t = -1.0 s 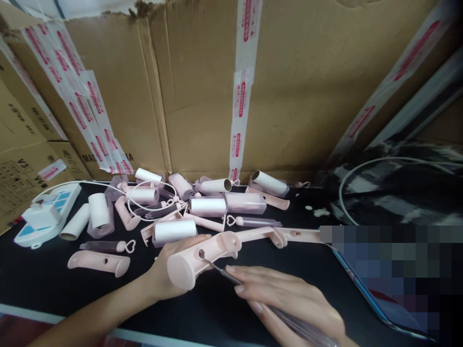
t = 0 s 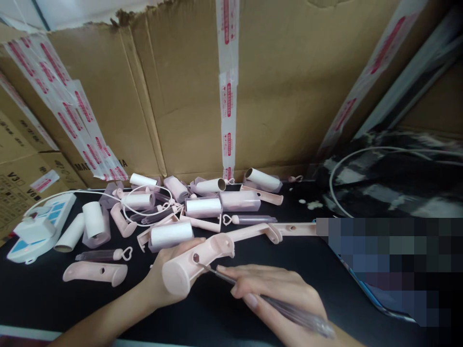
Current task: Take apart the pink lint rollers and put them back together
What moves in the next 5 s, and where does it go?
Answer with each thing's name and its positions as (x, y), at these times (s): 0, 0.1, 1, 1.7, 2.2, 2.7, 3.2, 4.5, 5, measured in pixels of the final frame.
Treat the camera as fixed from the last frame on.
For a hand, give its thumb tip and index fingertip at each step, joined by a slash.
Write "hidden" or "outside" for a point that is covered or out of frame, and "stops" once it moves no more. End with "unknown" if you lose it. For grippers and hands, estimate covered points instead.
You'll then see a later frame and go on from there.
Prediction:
pink roller frame with purple handle: (198, 261) (198, 260) (196, 258) (193, 258) (193, 258) (196, 273) (214, 302) (211, 306) (213, 307)
clear-handled screwdriver: (268, 301) (268, 302) (259, 305) (258, 310) (261, 311) (319, 262) (295, 291) (265, 282) (257, 284)
left hand: (202, 261)/(205, 241) (202, 261)/(206, 241) (200, 258)/(203, 242) (201, 256)/(203, 242) (199, 256)/(202, 239) (193, 271)/(182, 231) (219, 332)/(218, 282) (220, 339)/(218, 311) (220, 340)/(226, 309)
right hand: (249, 292)/(231, 297) (250, 293)/(233, 297) (245, 297)/(223, 290) (243, 302)/(225, 297) (242, 300)/(224, 292) (311, 255)/(295, 256) (258, 298)/(260, 294) (238, 287)/(244, 300) (232, 283)/(238, 298)

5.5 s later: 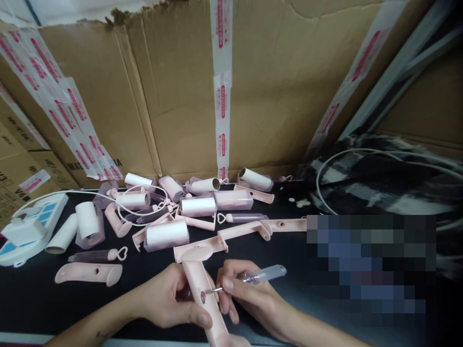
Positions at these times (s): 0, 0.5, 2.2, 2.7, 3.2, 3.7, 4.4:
pink roller frame with purple handle: (205, 299) (204, 291) hidden (197, 289) (204, 285) (205, 254) (194, 282)
clear-handled screwdriver: (249, 280) (260, 272) (248, 334) (271, 322) (302, 306) (341, 266) (258, 301)
left hand: (217, 325)/(222, 309) (214, 322)/(221, 294) unknown
right hand: (224, 277)/(230, 291) (233, 272)/(236, 284) (231, 316)/(212, 302) (221, 309)/(211, 297) (239, 313)/(232, 299) (283, 250)/(270, 243) (232, 296)/(226, 296)

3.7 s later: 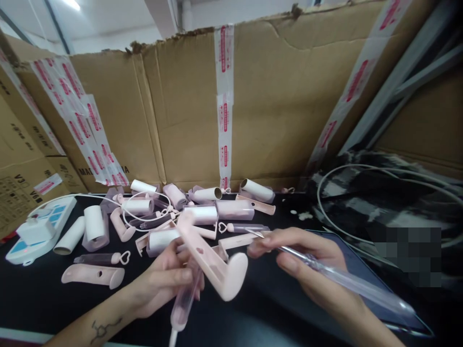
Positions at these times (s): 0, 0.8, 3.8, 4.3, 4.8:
pink roller frame with purple handle: (205, 258) (194, 285) (195, 295) hidden hidden
clear-handled screwdriver: (326, 271) (253, 304) hidden (280, 287) (250, 287)
left hand: (192, 273)/(203, 259) (203, 295)/(211, 248) (201, 322)/(202, 267) unknown
right hand: (276, 256)/(265, 249) (230, 300)/(223, 297) (220, 318)/(207, 303) (241, 281)/(235, 271) (245, 296)/(235, 295)

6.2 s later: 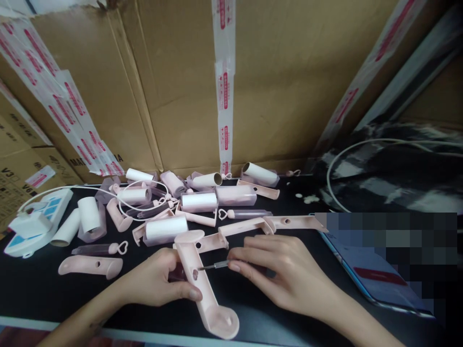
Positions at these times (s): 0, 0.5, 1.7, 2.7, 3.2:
pink roller frame with purple handle: (200, 281) (199, 291) (197, 298) stops
clear-handled screwdriver: (224, 264) (221, 270) (219, 278) stops
left hand: (199, 295)/(198, 276) (204, 309)/(199, 295) (203, 327)/(207, 296) (201, 329)/(208, 295) (201, 328)/(209, 292)
right hand: (236, 260)/(231, 262) (230, 265)/(225, 265) (226, 274)/(222, 271) (224, 275)/(218, 271) (222, 277)/(217, 273)

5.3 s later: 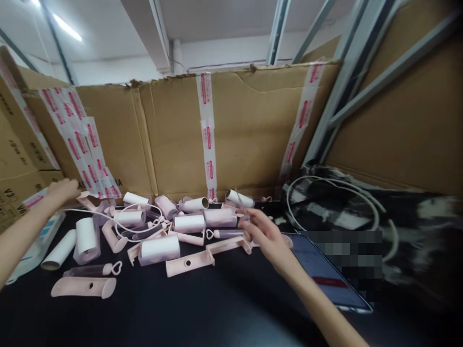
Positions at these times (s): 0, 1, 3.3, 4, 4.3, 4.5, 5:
clear-handled screwdriver: (242, 207) hidden (262, 224) stops
pink roller bracket: (84, 287) (136, 259) (131, 257) (135, 259) (151, 231) (172, 240) (160, 242)
pink roller bracket: (190, 262) (190, 262) (190, 262) (185, 276) (207, 243) (211, 242) (192, 273)
right hand: (243, 220)/(237, 209) (209, 256)/(200, 245) (209, 296)/(196, 281) (194, 282)/(185, 273) (215, 241)/(204, 247) (220, 236)/(208, 237) (197, 285)/(194, 264)

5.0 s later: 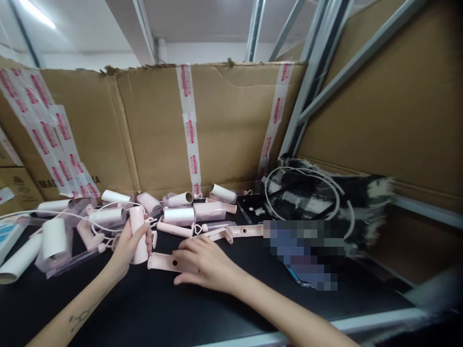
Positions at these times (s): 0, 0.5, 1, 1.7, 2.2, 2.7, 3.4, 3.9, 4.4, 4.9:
pink roller bracket: (138, 234) (152, 243) (151, 257) (145, 259) (138, 242) (150, 263) (163, 287) (150, 271) (149, 274) (149, 280)
purple handle with heart loop: (215, 227) (210, 229) (188, 229) (179, 249) (172, 233) (159, 251) (144, 272) (135, 266) (125, 265) (117, 274)
lint roll in translucent purple cover: (210, 211) (210, 211) (210, 211) (210, 211) (210, 211) (210, 211) (209, 208) (219, 248) (225, 247) (217, 235)
pink roller bracket: (218, 233) (218, 233) (218, 233) (218, 233) (218, 233) (205, 239) (220, 227) (220, 227) hidden hidden
left hand: (151, 223)/(148, 218) (153, 227)/(156, 232) (151, 227)/(165, 237) (149, 226)/(157, 248) unknown
right hand: (178, 275)/(176, 256) (207, 227)/(206, 231) (194, 224)/(192, 217) (179, 255)/(174, 244) (182, 236)/(173, 229) (192, 246)/(190, 235) (213, 214)/(209, 200) (228, 251)/(221, 240) (221, 244)/(211, 228) (209, 227)/(209, 220)

